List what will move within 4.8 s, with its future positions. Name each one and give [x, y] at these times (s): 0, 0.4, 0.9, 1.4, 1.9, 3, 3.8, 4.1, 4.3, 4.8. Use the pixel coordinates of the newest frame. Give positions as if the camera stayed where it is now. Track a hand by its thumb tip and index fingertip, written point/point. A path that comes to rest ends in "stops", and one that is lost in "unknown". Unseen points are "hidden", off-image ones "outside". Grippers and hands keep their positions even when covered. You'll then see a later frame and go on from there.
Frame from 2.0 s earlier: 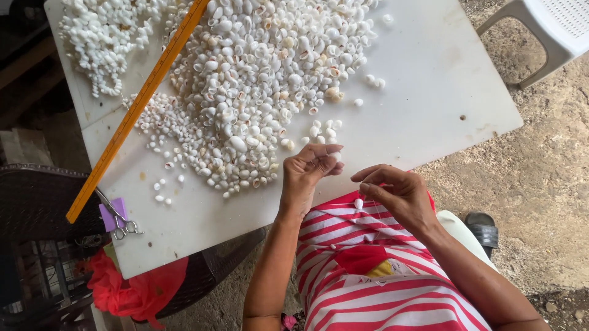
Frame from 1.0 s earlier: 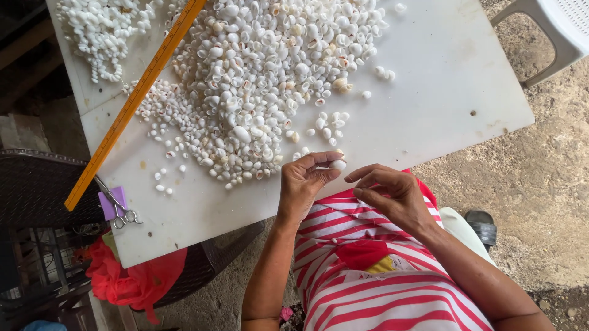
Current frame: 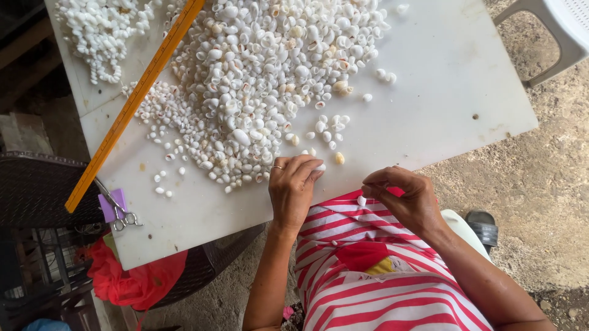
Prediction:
small white shell: hidden hidden hidden hidden [316, 124] [335, 165] [335, 176] [332, 182] [332, 188] [350, 223]
left hand: [322, 171]/[321, 164] [321, 127]/[314, 123] [317, 134]/[316, 125] [317, 131]/[312, 126] [319, 131]/[313, 120] [334, 165]/[338, 155] [331, 175]/[335, 166] [328, 182]/[334, 171] [329, 188]/[334, 178] [347, 221]/[349, 219]
right hand: [365, 189]/[363, 185] [377, 176]/[374, 176] [379, 176]/[377, 173] [377, 174]/[375, 173] [376, 173]/[373, 172] [354, 192]/[355, 197] [352, 201]/[351, 202] [352, 203]/[350, 202] [348, 208]/[347, 209] [354, 225]/[352, 227]

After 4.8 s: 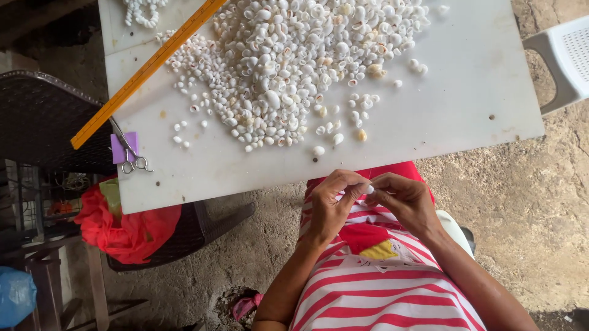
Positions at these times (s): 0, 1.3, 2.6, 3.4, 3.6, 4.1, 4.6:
left hand: [368, 184]/[370, 183] [275, 144]/[239, 112] [381, 111]/[372, 77] [328, 4]/[329, 2] outside [393, 13]/outside outside
right hand: [369, 194]/[367, 196] [291, 164]/[290, 166] [429, 103]/[425, 103] [422, 107]/[418, 107] [423, 108]/[420, 109] [425, 108]/[421, 112] [425, 110]/[422, 113]

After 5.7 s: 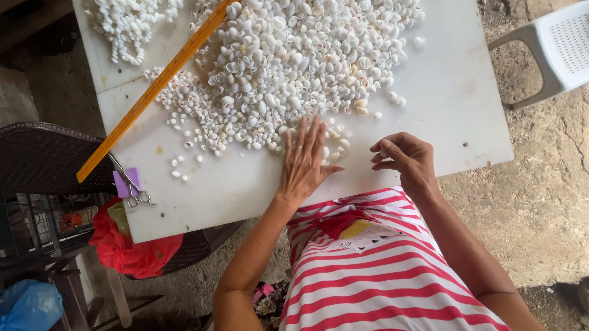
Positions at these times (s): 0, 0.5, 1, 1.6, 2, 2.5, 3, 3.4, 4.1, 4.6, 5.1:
small white shell: hidden hidden hidden hidden [305, 171] [311, 175] [310, 178] [314, 179] [327, 189] hidden hidden
left hand: [345, 166]/[323, 121] [285, 154]/[276, 140] [287, 163]/[291, 156] [308, 172]/[305, 168] [303, 172]/[303, 164] [309, 177]/[309, 166] [310, 182]/[308, 167] [314, 183]/[312, 169] [325, 189]/[327, 180] [338, 188]/[339, 189] [351, 152]/[336, 147]
right hand: [381, 141]/[377, 144] [367, 169]/[366, 168] [350, 198]/[348, 199] [340, 190]/[337, 193] [331, 194]/[329, 196] [329, 197]/[328, 200] [327, 197]/[326, 198] [325, 196]/[324, 197] [330, 193]/[329, 195] [344, 200]/[342, 202] [367, 182]/[363, 183]

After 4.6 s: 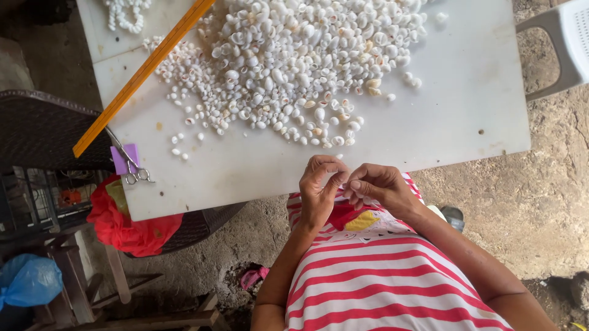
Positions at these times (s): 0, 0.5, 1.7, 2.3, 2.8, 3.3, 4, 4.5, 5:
thin string with threaded white shells: hidden hidden hidden [355, 203] [332, 208] [348, 219] [350, 205] [345, 195] [352, 192]
small white shell: hidden [354, 127] [348, 156] hidden hidden hidden hidden hidden hidden
left hand: [345, 169]/[345, 171] [358, 134]/[342, 128] [344, 153]/[347, 146] [328, 165]/[330, 164] [290, 134]/[292, 129] [311, 137]/[311, 133] [319, 147]/[315, 144] [311, 152]/[317, 146] [321, 114]/[321, 109]
right hand: [350, 183]/[348, 185] [374, 165]/[370, 166] [349, 162]/[348, 166] [342, 186]/[340, 192] [333, 209]/[329, 215] [342, 213]/[338, 214] [345, 193]/[343, 194] [336, 178]/[333, 185] [355, 170]/[349, 177]

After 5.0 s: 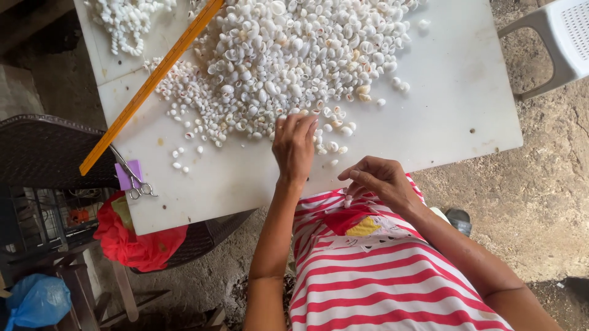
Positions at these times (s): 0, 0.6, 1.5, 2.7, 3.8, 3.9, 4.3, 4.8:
thin string with threaded white shells: [348, 197] [353, 196] [344, 200] [335, 199] [332, 201] [333, 202] [331, 205] [337, 203]
left hand: [315, 122]/[315, 118] [334, 121]/[326, 115] [329, 152]/[327, 139] [264, 155]/[263, 149] [296, 168]/[295, 160] [298, 170]/[298, 162] [296, 173]/[299, 165] [297, 153]/[296, 147]
right hand: [349, 174]/[344, 181] [359, 163]/[353, 167] [341, 168]/[337, 168] [334, 173]/[329, 175] [315, 182]/[311, 186] [314, 183]/[311, 187] [315, 189]/[314, 194] [346, 172]/[341, 173]

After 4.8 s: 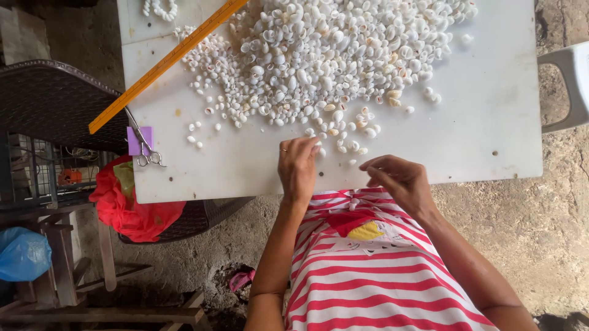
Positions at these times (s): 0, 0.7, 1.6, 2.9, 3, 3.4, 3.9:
thin string with threaded white shells: [353, 201] [353, 203] [369, 190] [370, 191] [368, 192] stops
left hand: [318, 145]/[318, 139] [331, 141]/[334, 135] [369, 70]/[371, 61] [375, 104]/[359, 113] [376, 125]/[358, 132] [366, 136]/[359, 118] [354, 171]/[344, 127]
right hand: [367, 171]/[362, 172] [388, 162]/[385, 160] [426, 137]/[421, 135] [424, 137]/[418, 140] [424, 137]/[418, 139] [397, 143]/[391, 143] [387, 151]/[384, 154]

